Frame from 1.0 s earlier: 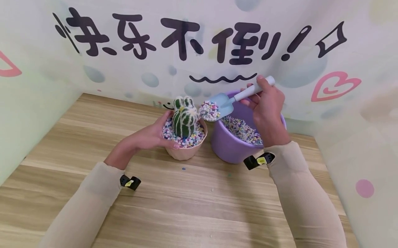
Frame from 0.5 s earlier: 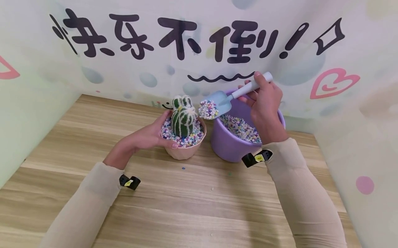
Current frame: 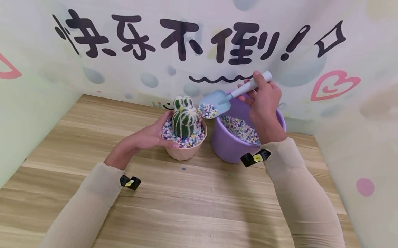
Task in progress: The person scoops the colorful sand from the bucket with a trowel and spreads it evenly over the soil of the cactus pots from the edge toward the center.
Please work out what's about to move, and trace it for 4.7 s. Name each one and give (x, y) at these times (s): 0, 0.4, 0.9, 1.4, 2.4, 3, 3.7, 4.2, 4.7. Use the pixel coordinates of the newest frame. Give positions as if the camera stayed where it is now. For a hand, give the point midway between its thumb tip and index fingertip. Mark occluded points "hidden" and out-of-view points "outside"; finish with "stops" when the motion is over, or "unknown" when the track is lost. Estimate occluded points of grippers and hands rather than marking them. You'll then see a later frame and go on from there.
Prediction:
light blue trowel: (230, 96) (230, 96) (231, 97) (227, 97) (246, 95) (255, 101) (247, 113) stops
cactus in a pink pot: (185, 132) (184, 131) (185, 132) (185, 132) (184, 131) (185, 128) (189, 124) (190, 122) (191, 121)
right hand: (255, 73) (254, 72) (252, 70) (246, 68) (274, 72) (278, 75) (261, 86) (259, 92) (256, 98)

